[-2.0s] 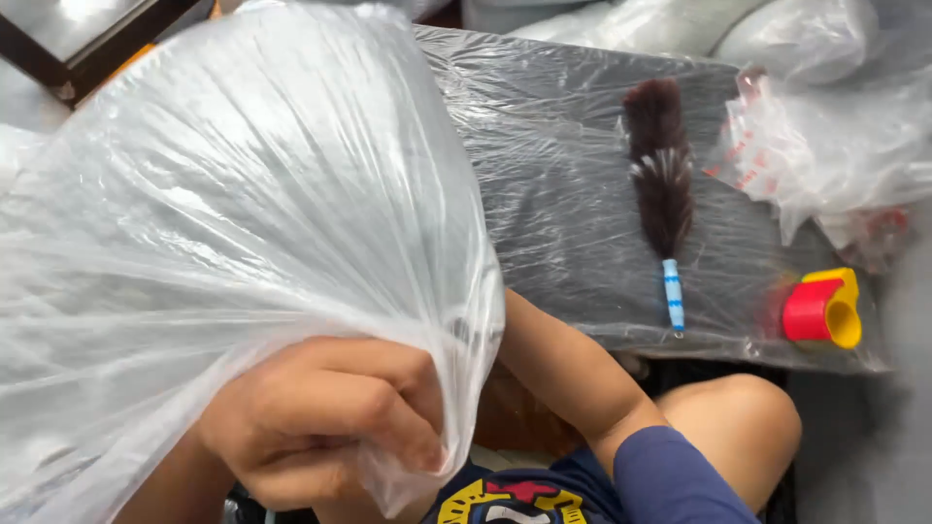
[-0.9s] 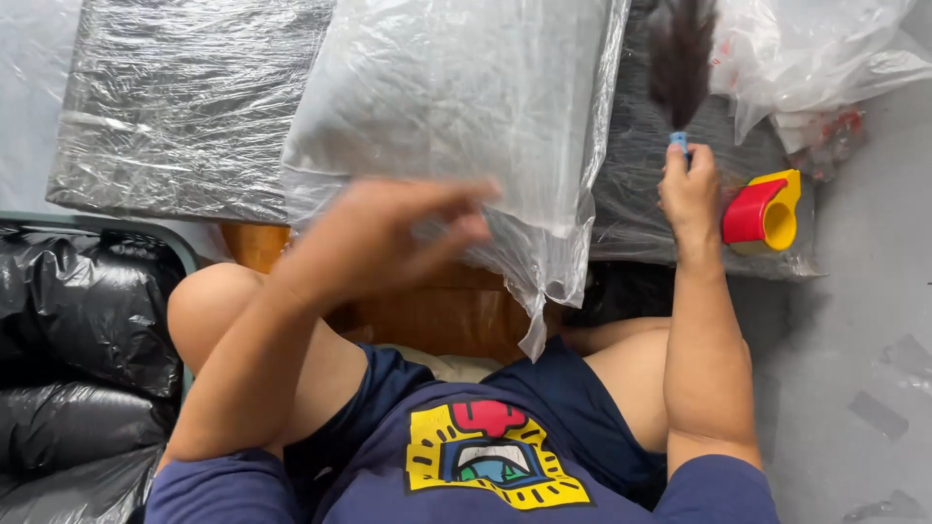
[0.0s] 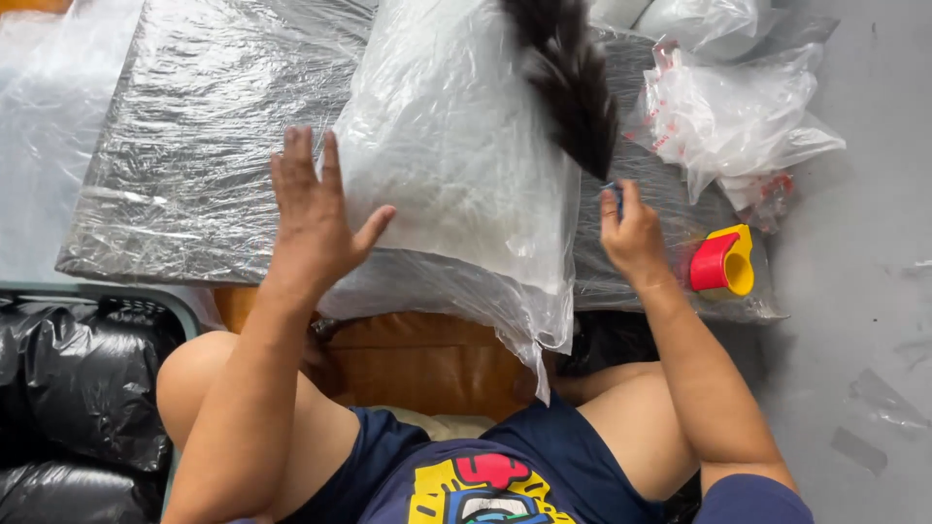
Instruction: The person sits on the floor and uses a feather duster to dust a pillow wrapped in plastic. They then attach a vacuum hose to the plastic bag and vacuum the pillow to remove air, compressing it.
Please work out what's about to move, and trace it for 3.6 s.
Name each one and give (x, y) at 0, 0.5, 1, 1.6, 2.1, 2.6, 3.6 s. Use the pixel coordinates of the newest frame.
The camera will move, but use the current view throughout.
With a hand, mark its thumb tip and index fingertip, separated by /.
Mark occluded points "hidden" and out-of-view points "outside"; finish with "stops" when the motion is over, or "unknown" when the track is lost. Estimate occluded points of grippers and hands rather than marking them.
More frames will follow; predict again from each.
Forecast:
white pillow in clear plastic bag: (466, 124) (461, 139) (456, 129) (441, 143) (441, 143) (459, 135) (460, 131)
brown feather duster with blue handle: (571, 87) (493, 111) outside (476, 322) (603, 162) (575, 90) (619, 147)
left hand: (398, 215)/(331, 137) (491, 322)/(518, 262) (490, 313)/(515, 271) (356, 193)/(363, 189) (283, 143)/(275, 138) (375, 216)/(324, 181) (385, 204)/(311, 175)
right hand: (608, 192)/(613, 183) (599, 154)/(605, 143) (596, 60)/(611, 50) (576, 313)/(594, 307) (614, 270)/(619, 282) (598, 193)/(605, 207) (620, 218)/(638, 214)

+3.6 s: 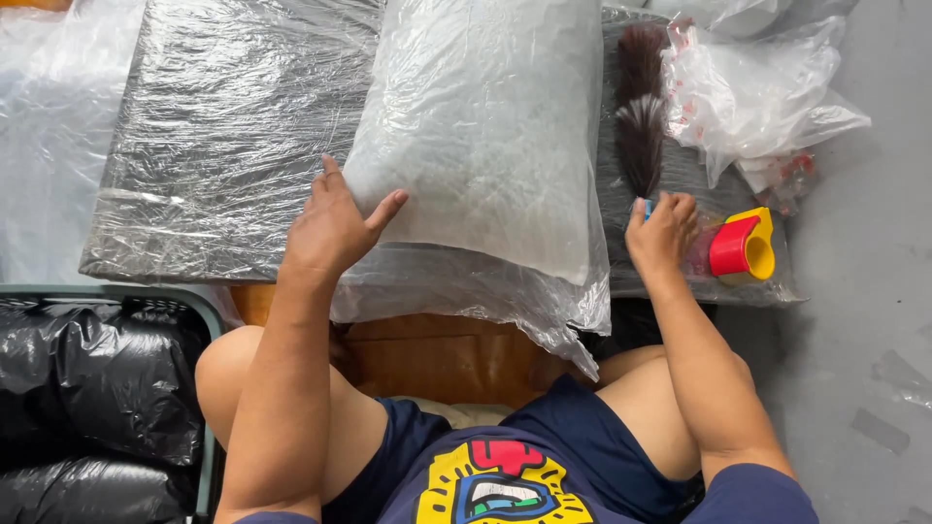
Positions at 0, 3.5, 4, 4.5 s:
white pillow in clear plastic bag: (481, 116) (446, 142) (447, 133) (463, 139)
brown feather duster with blue handle: (641, 128) (429, 195) (578, 13) (573, 66)
right hand: (639, 201)/(657, 197) (575, 161)/(561, 133) (633, 64)/(641, 59) (649, 184)/(649, 178)

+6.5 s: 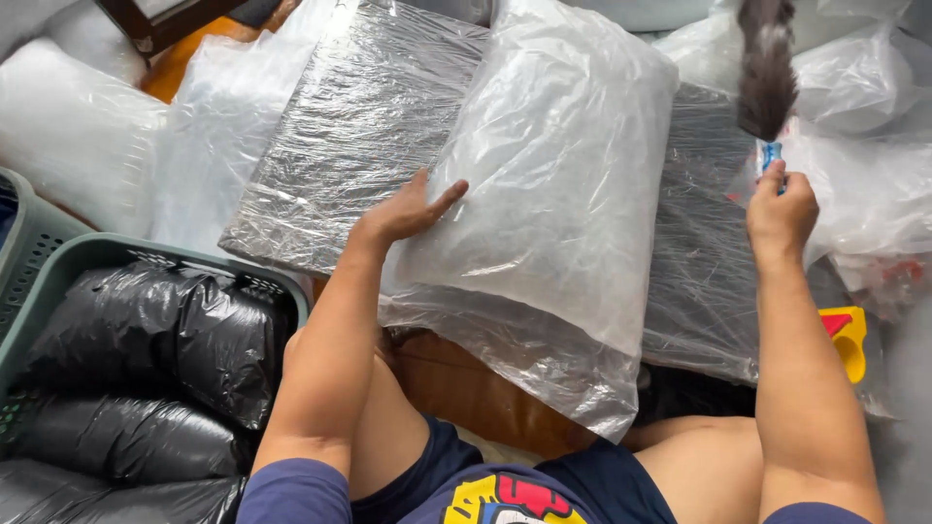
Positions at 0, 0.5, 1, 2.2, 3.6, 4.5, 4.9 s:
white pillow in clear plastic bag: (546, 175) (555, 175) (536, 189) (544, 171) (522, 209) (525, 214) (515, 217)
brown feather duster with blue handle: (766, 70) (671, 151) (518, 358) (758, 241) stops
vacuum hose with grey nozzle: hidden hidden hidden (438, 332) (438, 332) (438, 332) (623, 410)
left hand: (457, 173)/(427, 168) (445, 183)/(415, 200) (373, 130)/(390, 171) (503, 191)/(459, 172) (564, 324)/(557, 332) (596, 368)/(598, 365) (578, 354)/(572, 354)
right hand: (760, 158)/(756, 178) (713, 229)/(705, 248) (658, 373)/(675, 363) (564, 283)/(624, 248) (641, 322)/(633, 318) (592, 386)/(595, 365) (615, 441)/(606, 396)

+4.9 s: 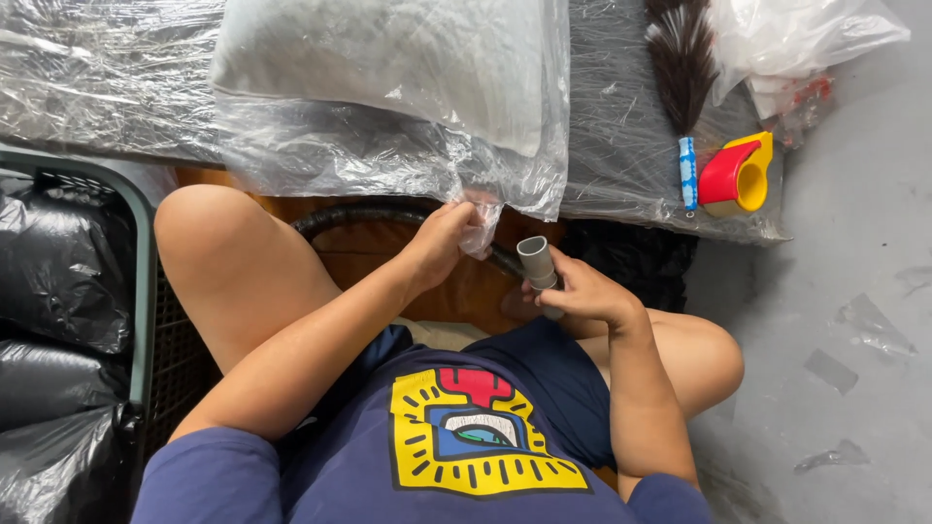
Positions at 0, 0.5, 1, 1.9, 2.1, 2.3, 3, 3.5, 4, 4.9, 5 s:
white pillow in clear plastic bag: (390, 55) (386, 58) (382, 64) (382, 72) (379, 71) (380, 71) (381, 71) (377, 67) (379, 62) (389, 50) (393, 52)
vacuum hose with grey nozzle: (540, 272) (540, 264) (541, 247) (547, 237) (546, 235) (545, 236) (545, 240) (540, 240) stops
left hand: (487, 220)/(481, 221) (520, 211)/(516, 206) (522, 206)/(516, 217) (526, 218)/(528, 218) (527, 215)/(531, 212) (527, 213)/(532, 211) (531, 215)/(532, 206) (534, 197)/(528, 212) (542, 206)/(535, 209) (542, 239)/(543, 232) (542, 237)/(544, 233)
right hand: (534, 304)/(524, 262) (531, 272)/(524, 259) (533, 257)/(547, 217) (543, 234)/(564, 195) (542, 235)/(566, 196) (541, 236)/(567, 196) (543, 228)/(561, 206) (539, 225)/(557, 213) (541, 220)/(566, 211) (555, 184)/(560, 172) (556, 185)/(557, 168)

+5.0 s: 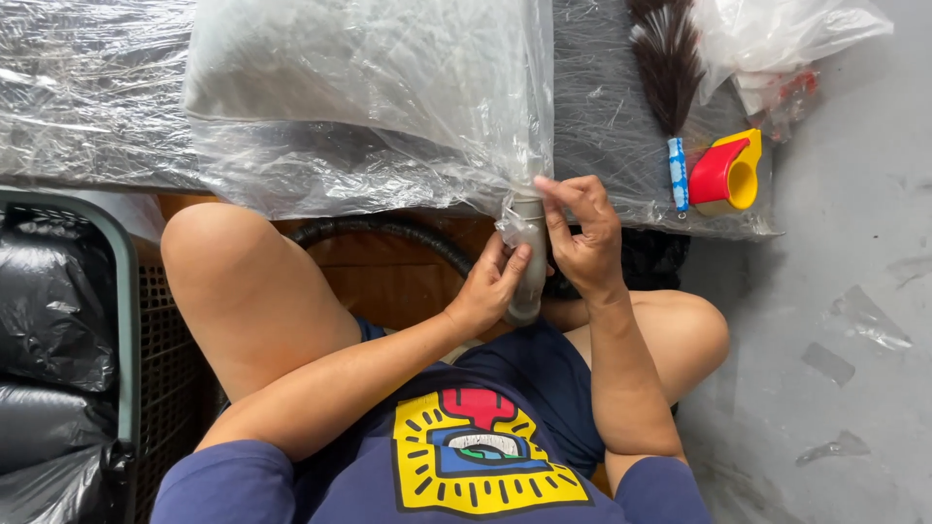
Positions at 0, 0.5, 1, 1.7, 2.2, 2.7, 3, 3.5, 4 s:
white pillow in clear plastic bag: (371, 64) (370, 68) (364, 69) (366, 55) (368, 55) (369, 34) (366, 39) (364, 38) (383, 15)
vacuum hose with grey nozzle: (527, 255) (518, 231) (498, 229) (493, 229) (493, 226) (482, 229) (475, 230) (468, 232) (478, 231)
left hand: (533, 248)/(536, 242) (481, 209)/(539, 219) (481, 192)/(511, 227) (483, 216)/(494, 198) (476, 193)/(487, 211) (463, 200)/(492, 228) (455, 198)/(483, 221) (479, 199)/(468, 208) (432, 178)/(428, 197)
right hand: (546, 196)/(546, 178) (533, 208)/(526, 194) (511, 216)/(505, 210) (488, 231)/(498, 221) (530, 183)/(524, 189) (452, 164)/(442, 180) (443, 182)/(440, 180) (443, 169)/(449, 184) (453, 150)/(465, 176)

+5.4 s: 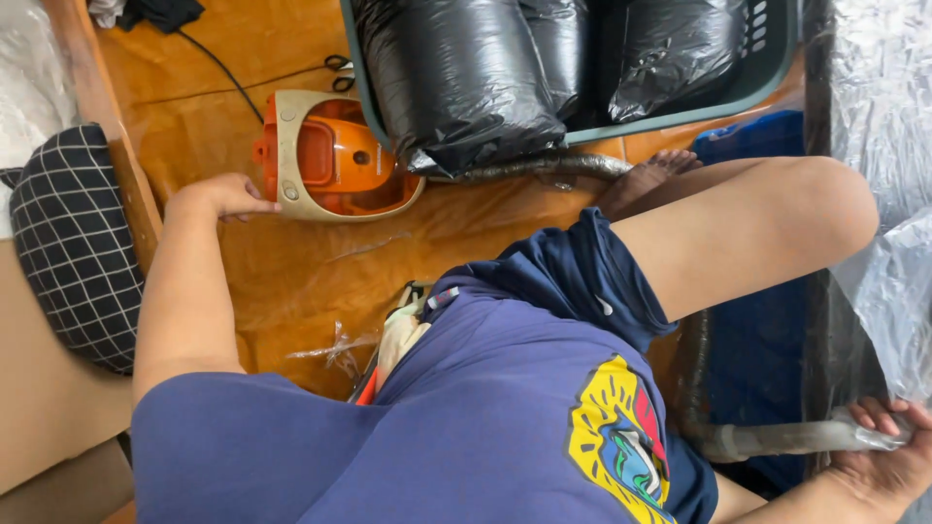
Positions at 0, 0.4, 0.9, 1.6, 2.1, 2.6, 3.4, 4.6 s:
white pillow in clear plastic bag: (896, 189) (924, 207) outside outside outside outside outside outside
vacuum hose with grey nozzle: (801, 437) (803, 431) (804, 429) (810, 460) (796, 451) (792, 444) (819, 447) (814, 448)
right hand: (908, 407)/(908, 419) (912, 399)/(907, 407) (893, 397)/(883, 396) (879, 428)/(866, 429) (842, 415)/(835, 426) (845, 406)/(818, 423) (847, 404)/(840, 409) (842, 397)/(834, 410)

